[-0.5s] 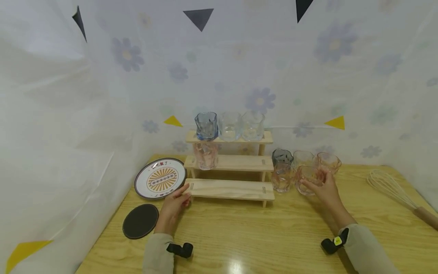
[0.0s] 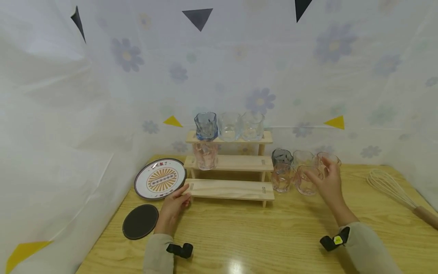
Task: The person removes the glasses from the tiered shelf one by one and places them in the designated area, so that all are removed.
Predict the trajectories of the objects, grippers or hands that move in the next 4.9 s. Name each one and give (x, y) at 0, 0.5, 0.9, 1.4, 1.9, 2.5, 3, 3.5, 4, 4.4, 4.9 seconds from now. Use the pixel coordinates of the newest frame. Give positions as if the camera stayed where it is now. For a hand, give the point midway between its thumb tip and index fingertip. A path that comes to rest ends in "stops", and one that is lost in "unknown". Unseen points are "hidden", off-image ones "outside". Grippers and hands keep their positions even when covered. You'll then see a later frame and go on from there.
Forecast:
pink glass: (206, 155) (206, 155) (206, 155) (206, 155) (206, 155) (205, 155) (210, 157) (224, 162) (251, 165) (284, 165) (328, 170)
right hand: (315, 163) (287, 158) (252, 157) (224, 157) (210, 150) (207, 146) (211, 148) (225, 155) (255, 158) (287, 157) (334, 164)

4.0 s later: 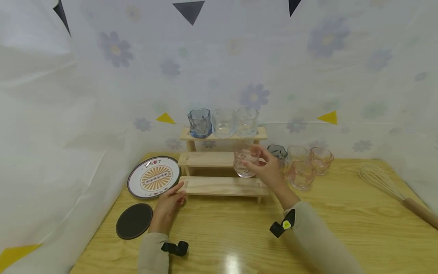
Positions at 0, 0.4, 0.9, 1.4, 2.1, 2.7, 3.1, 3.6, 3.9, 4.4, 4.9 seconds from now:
pink glass: (246, 161) (278, 161) (322, 165) (338, 176) (330, 179) stops
right hand: (249, 154) (281, 154) (327, 159) (343, 171) (335, 175) (333, 174) (333, 175) (342, 165) (335, 151) (287, 130) (262, 121)

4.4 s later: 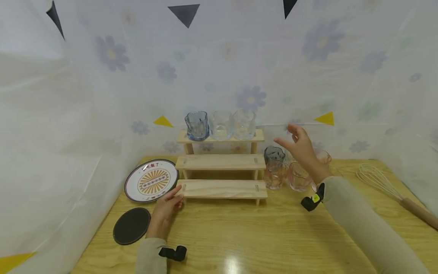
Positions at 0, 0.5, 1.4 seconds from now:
right hand: (285, 131) (259, 122) (246, 114)

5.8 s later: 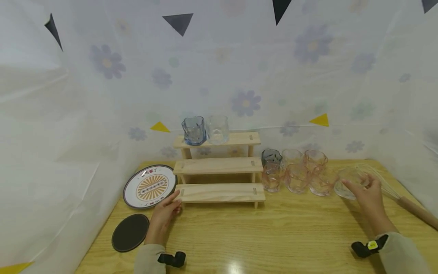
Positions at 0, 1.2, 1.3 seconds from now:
right hand: (358, 175) (291, 129) (278, 129)

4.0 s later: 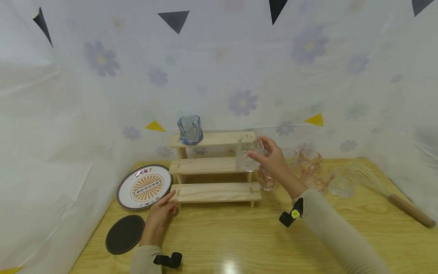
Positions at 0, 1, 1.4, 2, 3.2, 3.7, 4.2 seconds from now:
clear glass: (250, 154) (286, 193) (285, 196) (286, 194) (283, 196) (283, 196) hidden
right hand: (255, 144) (294, 186) (292, 189) (293, 189) (289, 156) (250, 141) (215, 131)

